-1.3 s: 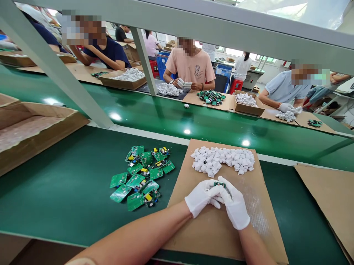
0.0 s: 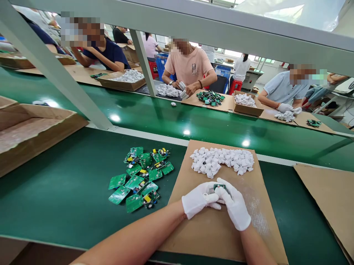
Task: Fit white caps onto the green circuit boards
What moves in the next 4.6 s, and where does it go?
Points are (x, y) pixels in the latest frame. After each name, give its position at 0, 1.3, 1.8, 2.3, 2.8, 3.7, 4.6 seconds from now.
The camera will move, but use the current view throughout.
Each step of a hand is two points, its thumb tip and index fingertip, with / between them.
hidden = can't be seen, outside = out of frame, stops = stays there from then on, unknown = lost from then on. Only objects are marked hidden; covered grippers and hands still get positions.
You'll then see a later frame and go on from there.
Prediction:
green circuit board with white cap: (220, 188) hidden (167, 131) stops
green circuit board: (168, 168) hidden (168, 170) (186, 171) (203, 193) (206, 181) (205, 183)
white plastic cap: hidden hidden hidden hidden (218, 170) (233, 180) (232, 182)
left hand: (223, 198)/(227, 192) (192, 142)/(193, 138) (168, 180)/(174, 162) (193, 174)/(200, 162) (206, 187)/(218, 190) (208, 175)/(217, 178) (206, 172)/(217, 184)
right hand: (220, 189)/(218, 179) (218, 190)/(215, 179) (217, 190)/(215, 181) (219, 189)/(215, 181) (216, 172)/(215, 167) (231, 180)/(233, 175) (239, 176)/(234, 171)

